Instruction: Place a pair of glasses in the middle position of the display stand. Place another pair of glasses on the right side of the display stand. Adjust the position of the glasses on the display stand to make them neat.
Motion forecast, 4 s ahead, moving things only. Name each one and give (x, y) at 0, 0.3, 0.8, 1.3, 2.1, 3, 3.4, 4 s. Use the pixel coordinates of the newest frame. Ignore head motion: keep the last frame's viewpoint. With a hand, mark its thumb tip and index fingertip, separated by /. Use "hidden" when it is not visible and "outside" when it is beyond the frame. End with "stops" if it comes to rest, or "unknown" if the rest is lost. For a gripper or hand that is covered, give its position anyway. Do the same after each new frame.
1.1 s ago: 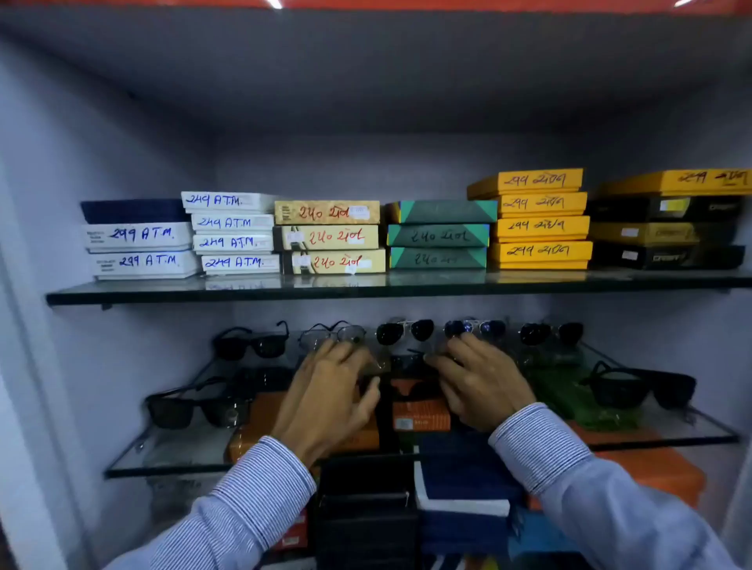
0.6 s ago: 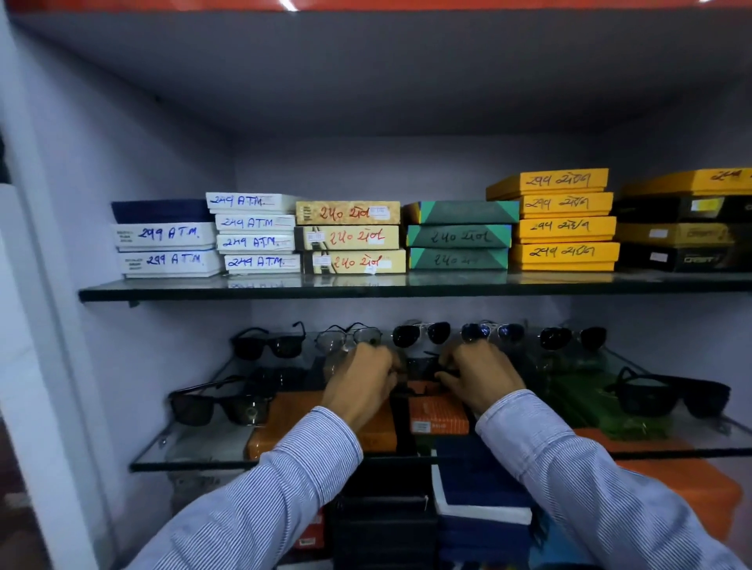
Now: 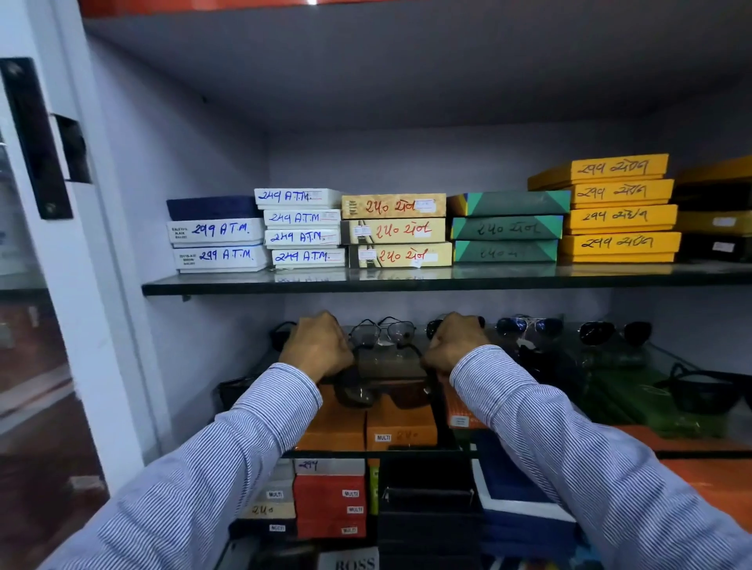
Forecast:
dark-framed tinted sunglasses: (525, 363) (525, 363) (518, 369) (497, 359) (497, 390) (502, 393) hidden hidden
black sunglasses: hidden hidden hidden hidden hidden (556, 353) (605, 361) (600, 389)
left hand: (345, 355)/(341, 353) (344, 360)/(337, 352) (416, 343)/(409, 342) (480, 345)/(471, 332) (453, 363)/(451, 363) (542, 342)/(536, 330) (583, 339)/(569, 336) (543, 361)/(541, 354)
right hand: (425, 361)/(433, 355) (418, 365)/(429, 357) (512, 359)/(507, 348) (511, 354)/(501, 337) (512, 365)/(515, 363) (587, 365)/(590, 363) (645, 340)/(638, 335) (647, 360)/(650, 356)

